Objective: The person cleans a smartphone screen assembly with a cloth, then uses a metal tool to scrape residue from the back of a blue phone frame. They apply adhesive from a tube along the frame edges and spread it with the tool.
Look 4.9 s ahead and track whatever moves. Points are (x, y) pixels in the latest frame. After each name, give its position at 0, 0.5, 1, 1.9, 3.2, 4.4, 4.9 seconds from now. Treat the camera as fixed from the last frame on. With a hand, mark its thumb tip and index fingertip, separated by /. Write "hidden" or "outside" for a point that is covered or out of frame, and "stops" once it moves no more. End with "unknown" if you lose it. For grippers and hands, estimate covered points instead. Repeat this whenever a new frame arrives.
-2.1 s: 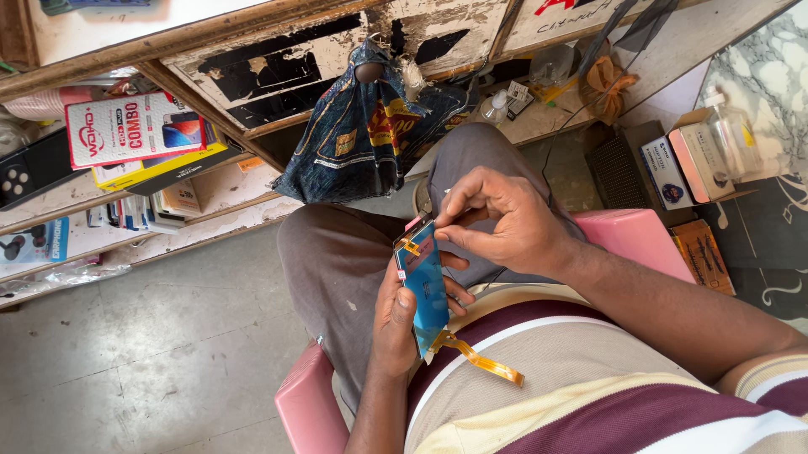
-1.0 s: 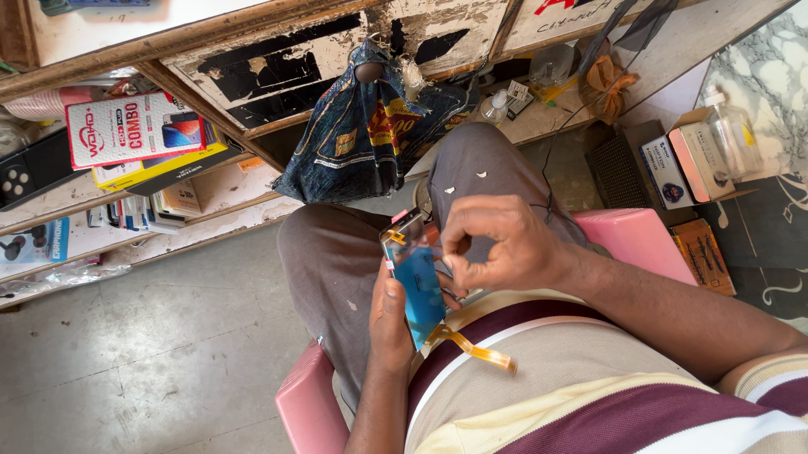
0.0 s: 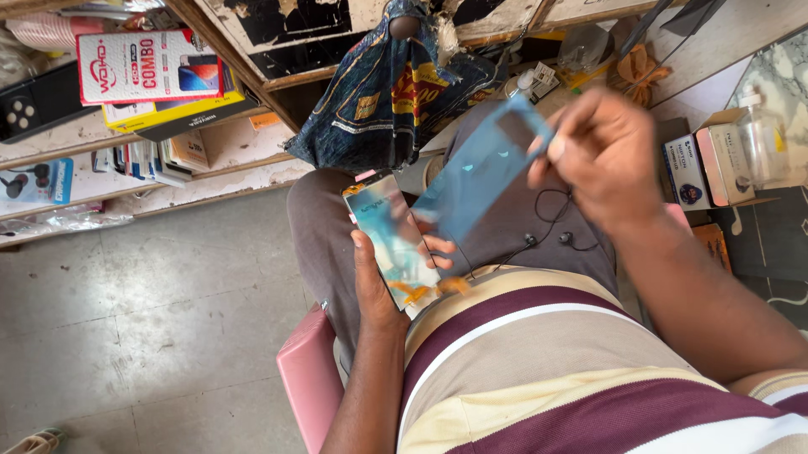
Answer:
smartphone screen assembly: (393, 243) (377, 238) (387, 230) (390, 227) (391, 227) (415, 184) (416, 179)
left hand: (348, 234)/(413, 217) (323, 239)/(404, 198) (335, 244)/(417, 195) (338, 244)/(402, 186) (347, 246)/(406, 187) (450, 245)/(435, 227) (444, 240)/(432, 220)
right hand: (554, 142)/(565, 138) (502, 185)/(492, 175) (459, 294)/(440, 266) (453, 289)/(429, 262) (445, 281)/(433, 275) (450, 245)/(438, 238) (449, 244)/(436, 237)

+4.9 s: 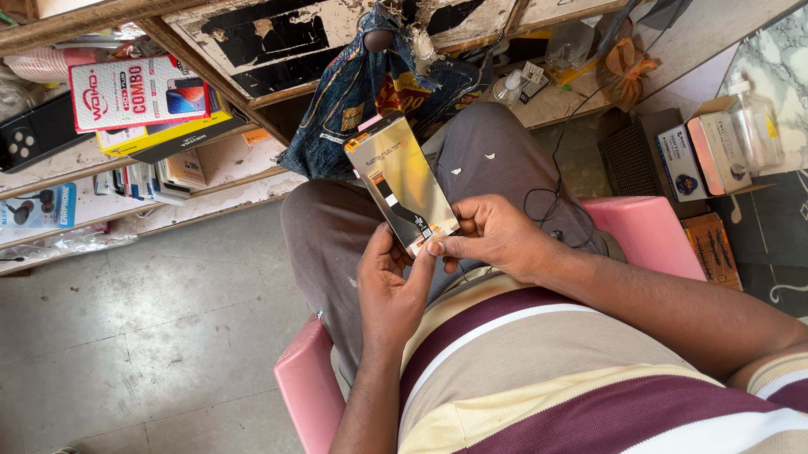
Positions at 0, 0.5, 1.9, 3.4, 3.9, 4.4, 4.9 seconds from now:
smartphone screen assembly: (403, 185) (402, 184) (403, 186) (421, 231) (460, 260) (450, 254) (454, 256)
left hand: (432, 244)/(420, 225) (424, 240)/(422, 226) (421, 241)/(424, 224) (413, 251)/(325, 189) (446, 272)/(447, 254) (446, 264)/(443, 247) (453, 264)/(450, 252)
right hand: (438, 248)/(426, 241) (439, 246)/(427, 239) (446, 229)/(429, 239) (484, 236)/(497, 235) (469, 259)/(465, 239) (474, 236)/(479, 223) (482, 234)/(482, 213)

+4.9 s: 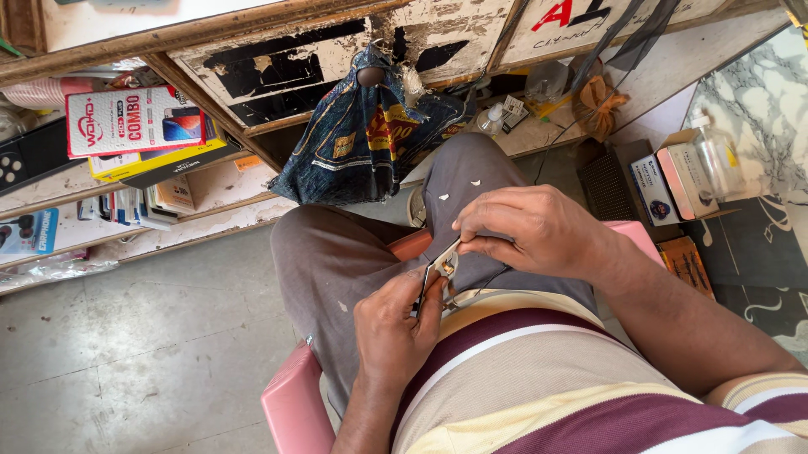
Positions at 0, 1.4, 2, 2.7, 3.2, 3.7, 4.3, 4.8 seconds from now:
smartphone screen assembly: (441, 274) (436, 282) (422, 277) (418, 279) (425, 282) (433, 287) stops
thin metal scraping tool: hidden hidden hidden hidden (526, 190) (529, 229) (530, 225) (520, 208)
left hand: (440, 282)/(437, 270) (441, 281)/(436, 273) (418, 271)/(418, 262) (420, 264)/(416, 253) (426, 275)/(421, 270) (436, 281)/(429, 270) (438, 279)/(433, 278) (440, 279)/(434, 276)
right hand: (466, 252)/(466, 232) (441, 268)/(443, 247) (457, 182)/(459, 164) unknown

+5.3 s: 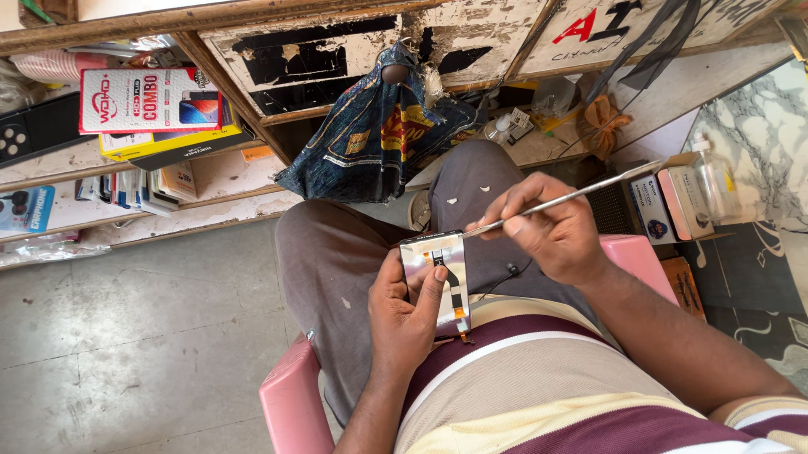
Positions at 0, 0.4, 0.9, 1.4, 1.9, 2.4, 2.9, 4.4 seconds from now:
thin metal scraping tool: (563, 198) (511, 208) (592, 207) (583, 234) (578, 232) (570, 218) (581, 216) (514, 243)
left hand: (440, 269)/(436, 257) (442, 272)/(435, 258) (440, 279)/(435, 266) (436, 278)/(431, 265) (438, 280)/(435, 265) (437, 279)/(433, 264) (437, 275)/(432, 272) (408, 256)/(423, 267)
right hand: (512, 217)/(511, 216) (493, 230)/(479, 221) (557, 221)/(537, 217) (514, 254)/(508, 245) (508, 252)/(505, 244) (513, 241)/(504, 239) (516, 218)/(496, 213) (452, 249)/(443, 241)

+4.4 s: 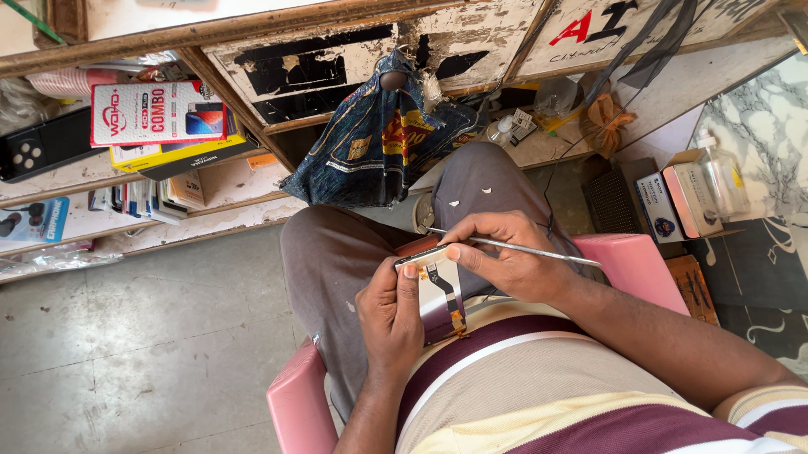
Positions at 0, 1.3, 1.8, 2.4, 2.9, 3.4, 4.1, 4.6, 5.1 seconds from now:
smartphone screen assembly: (434, 293) (411, 289) (420, 275) (426, 229) (426, 236) (427, 237) (427, 241) (421, 246) (420, 251)
left hand: (409, 262)/(425, 273) (376, 247)/(396, 256) (372, 250)/(407, 256) (365, 264)/(366, 228) (376, 267)/(373, 230) (364, 258)/(368, 231) (360, 260)/(371, 232) (380, 257)/(373, 231) (379, 258)/(374, 233)
right hand: (453, 255)/(445, 247) (436, 133)/(434, 121) (433, 225)/(429, 223) (482, 233)/(473, 213) (476, 249)/(466, 222) (476, 256)/(474, 232) (477, 259)/(473, 237) (464, 262)/(453, 233) (462, 279)/(441, 228)

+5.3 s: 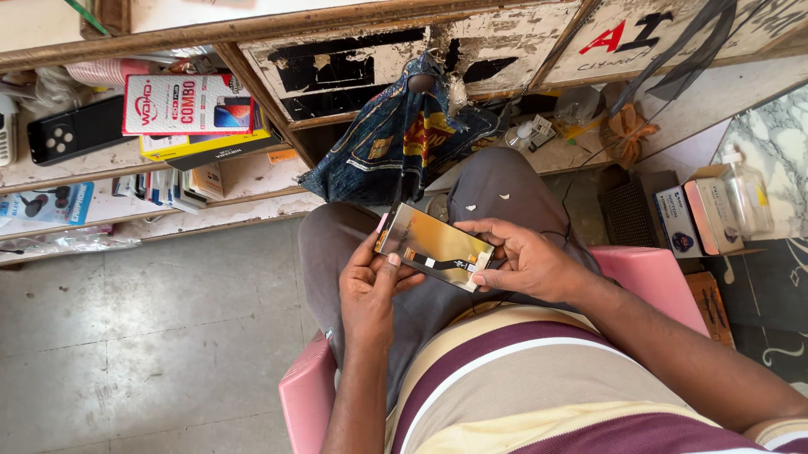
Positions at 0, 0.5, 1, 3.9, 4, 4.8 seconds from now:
blue phone frame: outside outside outside outside outside (345, 59)
left hand: (394, 253)/(389, 225) (410, 259)/(386, 222) (410, 258)/(373, 213) (469, 253)/(458, 226) (468, 252)/(457, 224) (460, 247)/(450, 216)
right hand: (475, 278)/(456, 227) (470, 277)/(456, 225) (469, 278)/(455, 227) outside outside unknown

